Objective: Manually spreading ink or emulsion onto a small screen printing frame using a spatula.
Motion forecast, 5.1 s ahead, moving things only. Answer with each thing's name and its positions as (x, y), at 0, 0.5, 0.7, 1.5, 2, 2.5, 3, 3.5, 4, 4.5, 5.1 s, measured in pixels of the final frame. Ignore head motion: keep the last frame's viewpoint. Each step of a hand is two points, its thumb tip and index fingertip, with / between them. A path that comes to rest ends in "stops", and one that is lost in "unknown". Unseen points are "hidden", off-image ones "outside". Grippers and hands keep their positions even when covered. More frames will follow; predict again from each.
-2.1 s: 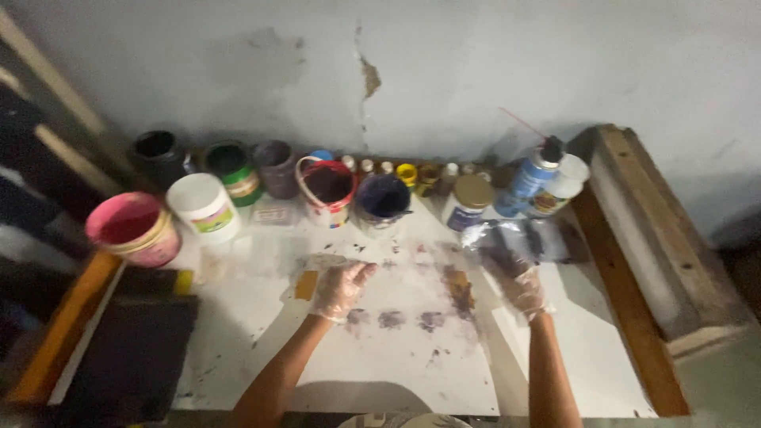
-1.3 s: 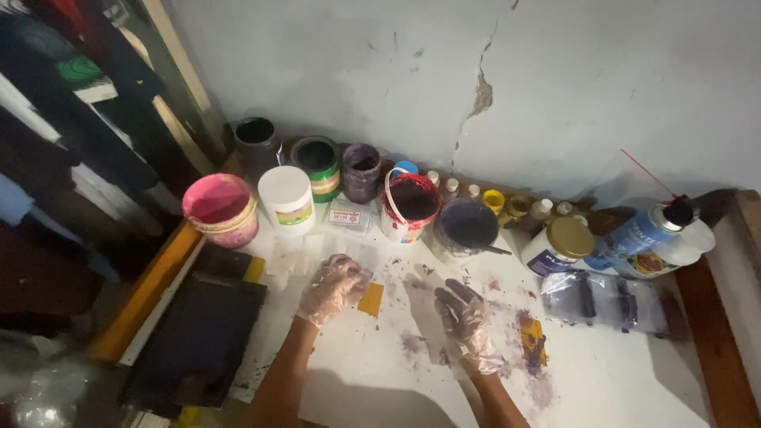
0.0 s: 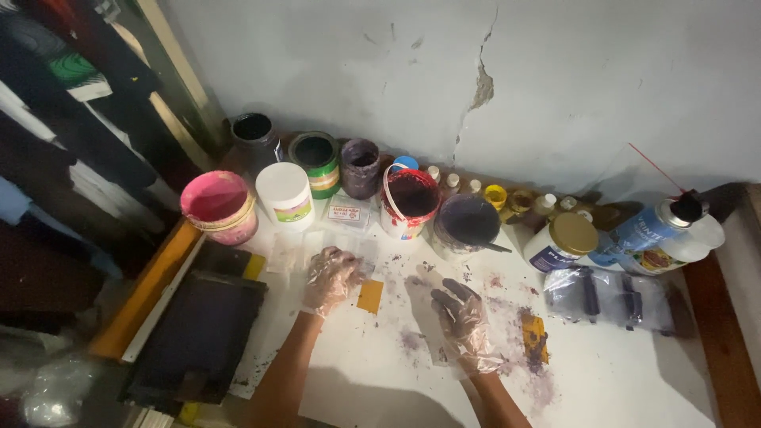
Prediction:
clear plastic sheet: (354, 256) (354, 258) (355, 257) (395, 291) (421, 309) (431, 311) (432, 319) (447, 326) (450, 321) stops
left hand: (360, 272)/(361, 262) (344, 268)/(353, 255) (350, 260)/(352, 257) (391, 287)/(382, 285) (400, 291)/(395, 282) (406, 317)/(406, 280) (413, 334)/(407, 317) (399, 324)/(396, 316) (395, 301)/(390, 299) (401, 291)/(393, 284) (392, 289)/(390, 270)
right hand: (469, 298)/(451, 282) (451, 301)/(451, 283) (453, 300)/(449, 285) (407, 321)/(419, 301) (448, 308)/(453, 310) (475, 328)/(472, 319) (448, 316)/(443, 311) (505, 304)/(511, 299) (524, 311)/(529, 312) (515, 332)/(534, 328) (524, 330)/(540, 328)

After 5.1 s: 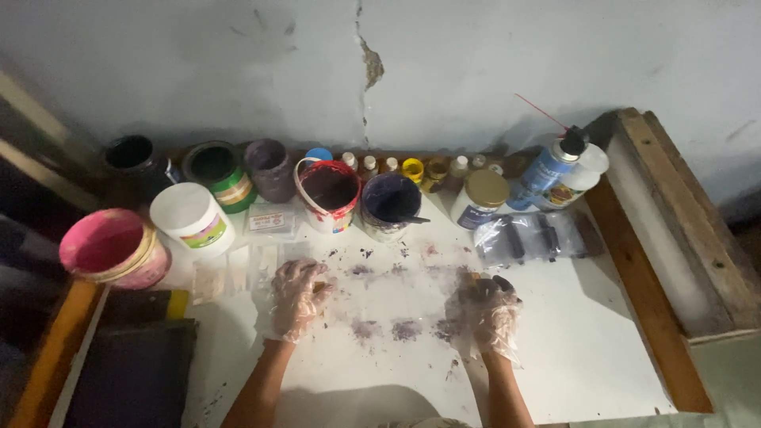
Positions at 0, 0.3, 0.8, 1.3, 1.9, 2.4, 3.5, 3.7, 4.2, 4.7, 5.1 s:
dark purple ink tub: (390, 206) (390, 206) (390, 206) (390, 206) (390, 206) (390, 206) (402, 219) (402, 223) (410, 235) (411, 234) (404, 230)
ink-covered spatula: (411, 220) (411, 220) (411, 220) (411, 220) (411, 220) (411, 220) (411, 248) (410, 252) (432, 257) (430, 259) (434, 243)
left hand: (331, 287)/(324, 269) (326, 281)/(320, 266) (301, 276)/(296, 261) (301, 276)/(294, 272) (302, 277)/(300, 282) (304, 279)/(291, 265) (376, 230)/(377, 235) (380, 247)/(377, 246) (385, 254)/(377, 249) stops
right hand: (462, 291)/(476, 284) (483, 282)/(483, 281) (516, 282)/(526, 278) (523, 281)/(521, 276) (530, 286)/(511, 283) (523, 290)/(505, 286) (405, 262)/(413, 249) (407, 276)/(416, 260) (438, 276)/(435, 251) (461, 257)/(448, 255) (467, 252)/(462, 248)

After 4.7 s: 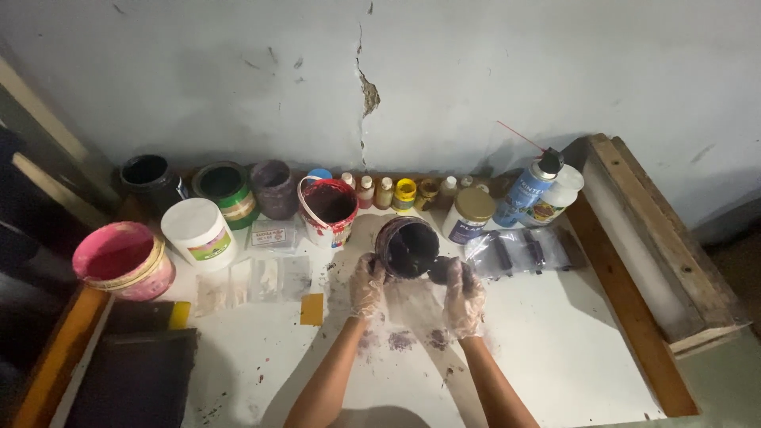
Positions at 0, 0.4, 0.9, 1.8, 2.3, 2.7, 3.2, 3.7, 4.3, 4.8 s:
dark purple ink tub: (407, 247) (400, 242) (394, 239) (399, 245) (405, 248) stops
ink-covered spatula: (426, 266) (428, 257) (429, 253) (404, 266) (412, 268) (419, 273) (426, 264) (429, 262) (426, 264) (430, 257)
right hand: (453, 260)/(442, 260) (460, 263)/(455, 259) (453, 281)/(458, 256) (409, 295)/(403, 283) (416, 302)/(408, 285) (431, 295)/(418, 273) (434, 304)/(430, 279) (446, 246)/(447, 246) (415, 281)/(422, 271) (439, 265)/(439, 261)

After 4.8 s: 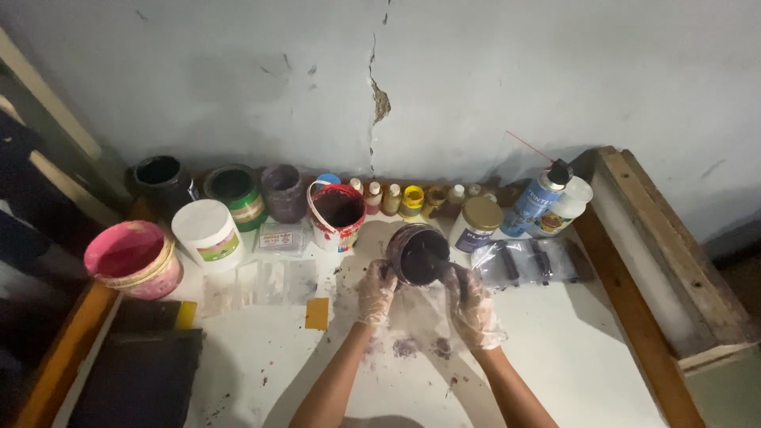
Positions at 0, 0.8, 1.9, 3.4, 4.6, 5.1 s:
dark purple ink tub: (417, 254) (418, 256) (417, 255) (409, 249) (407, 248) (393, 225)
ink-covered spatula: (438, 265) (437, 270) (440, 273) (438, 264) (444, 266) (432, 216)
left hand: (396, 270)/(389, 268) (393, 268)/(389, 269) (393, 270)/(388, 268) (386, 266)/(382, 264) (388, 264)/(388, 263) (377, 240)/(382, 252)
right hand: (448, 273)/(447, 269) (453, 275)/(459, 263) (471, 276)/(458, 272) (465, 285)/(465, 283) (469, 265)/(465, 262) (488, 306)/(479, 285)

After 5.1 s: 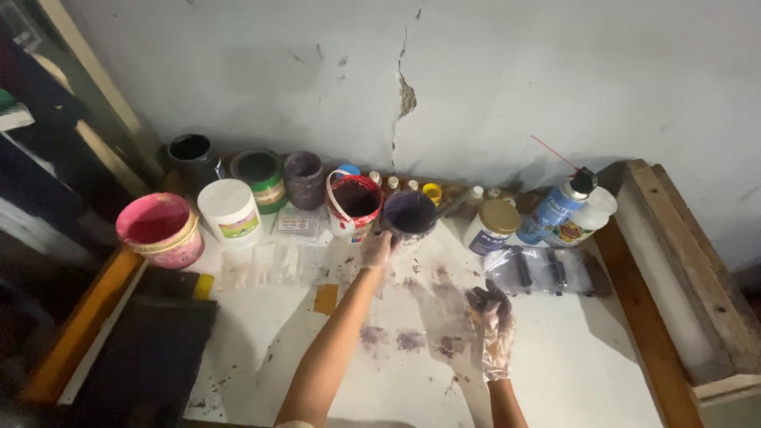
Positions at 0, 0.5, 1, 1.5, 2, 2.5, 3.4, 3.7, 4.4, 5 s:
small screen printing frame: (151, 360) (151, 360) (151, 360) (161, 358) (159, 357) (163, 354) (232, 320) (336, 308) (447, 316) (447, 310)
left hand: (390, 232)/(395, 243) (338, 291)/(334, 284) (123, 400)/(108, 401) (92, 389)/(63, 381) (94, 373)/(49, 382) (89, 367)/(82, 376) (192, 361)/(184, 357) (295, 337)/(301, 328) (421, 338)/(416, 326) (422, 334)/(413, 321)
right hand: (494, 301)/(487, 281) (471, 318)/(462, 306) (442, 334)/(436, 323) (216, 396)/(224, 380) (182, 395)/(182, 393) (180, 386)/(187, 370) (263, 327)/(269, 342) (369, 314)/(364, 326) (486, 316)/(483, 331) (495, 301)/(484, 305)

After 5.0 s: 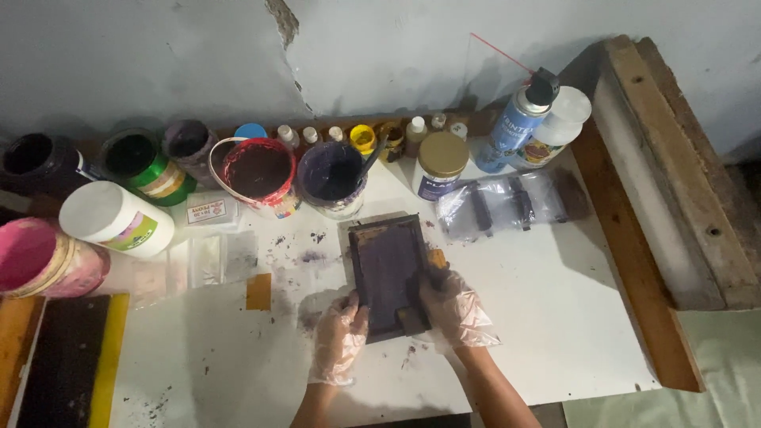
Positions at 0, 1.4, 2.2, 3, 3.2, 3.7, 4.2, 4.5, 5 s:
ink-covered spatula: (372, 158) (372, 158) (362, 182) (416, 206) (425, 206) (441, 242) (432, 282) (417, 289) (412, 292)
small screen printing frame: (391, 277) (382, 283) stops
left hand: (366, 309)/(357, 295) (366, 333)/(345, 278) (366, 358)/(340, 290) (371, 349)/(351, 287) stops
right hand: (426, 275)/(420, 276) (393, 229)/(405, 230) (339, 175)/(347, 182) (420, 238)/(435, 221) (446, 243)/(456, 215) (465, 269)/(451, 247) (435, 297)/(449, 301) (421, 303)/(420, 318) (415, 316)/(403, 330)

